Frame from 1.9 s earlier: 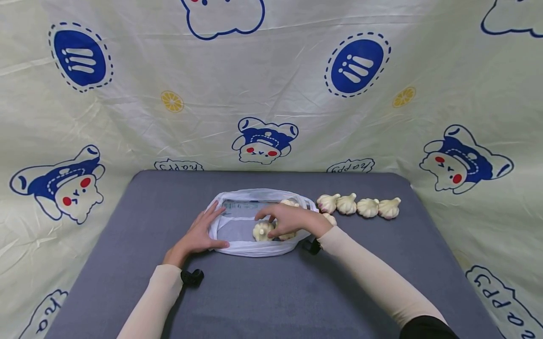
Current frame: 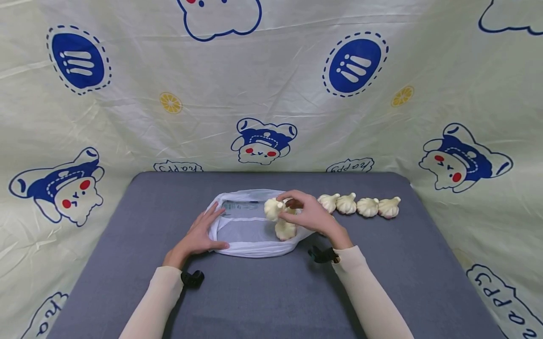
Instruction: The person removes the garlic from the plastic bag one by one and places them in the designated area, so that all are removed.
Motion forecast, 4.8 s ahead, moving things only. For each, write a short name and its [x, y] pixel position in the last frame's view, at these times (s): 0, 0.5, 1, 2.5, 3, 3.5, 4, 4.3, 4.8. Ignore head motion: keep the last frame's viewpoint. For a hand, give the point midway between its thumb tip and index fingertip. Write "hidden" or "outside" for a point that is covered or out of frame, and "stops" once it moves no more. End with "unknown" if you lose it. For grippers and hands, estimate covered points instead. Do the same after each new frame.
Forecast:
white garlic bulb: [274, 209] [298, 206] [324, 207] [346, 222] stops
right hand: [287, 208] [313, 204] [338, 206] [360, 218] [360, 217] [358, 217] [357, 217] [357, 215] [355, 210]

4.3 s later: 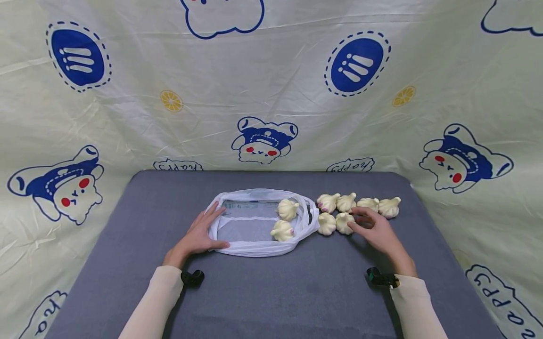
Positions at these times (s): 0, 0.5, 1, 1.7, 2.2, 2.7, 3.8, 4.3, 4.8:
right hand: [358, 215] [356, 209] [343, 209] [324, 208] [310, 210] [294, 216] [287, 228] [288, 228] [292, 222]

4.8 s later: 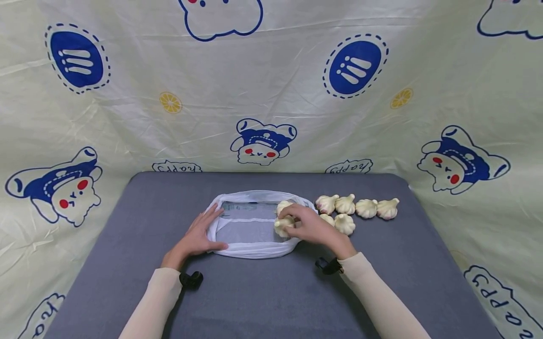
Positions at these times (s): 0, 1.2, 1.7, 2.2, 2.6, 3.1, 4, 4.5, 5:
white garlic bulb: [284, 226] [336, 205] [359, 209] [367, 221] stops
right hand: [291, 224] [346, 201] [368, 204] [376, 214] [377, 219] [376, 219] [375, 217] [365, 211] [335, 204]

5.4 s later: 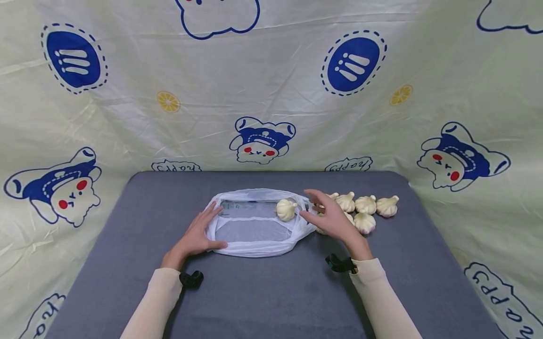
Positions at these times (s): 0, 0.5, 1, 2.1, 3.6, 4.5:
white garlic bulb: [286, 210] [282, 211] [267, 214] [255, 216] [264, 216] [276, 210]
right hand: [311, 201] [292, 205] [284, 207] [265, 210] [276, 214] [289, 210]

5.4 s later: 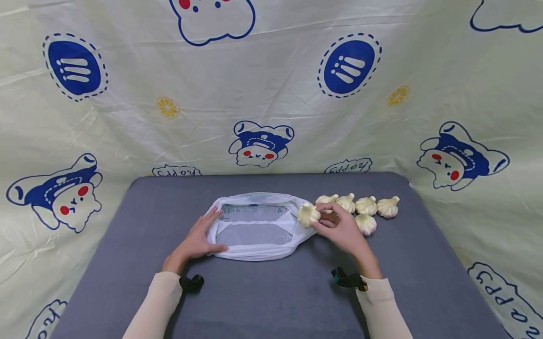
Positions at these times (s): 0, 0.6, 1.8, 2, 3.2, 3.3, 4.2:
white garlic bulb: [308, 216] [329, 211] [381, 211] [385, 213] [387, 222] stops
right hand: [322, 217] [342, 209] [392, 212] [397, 213] [399, 223] stops

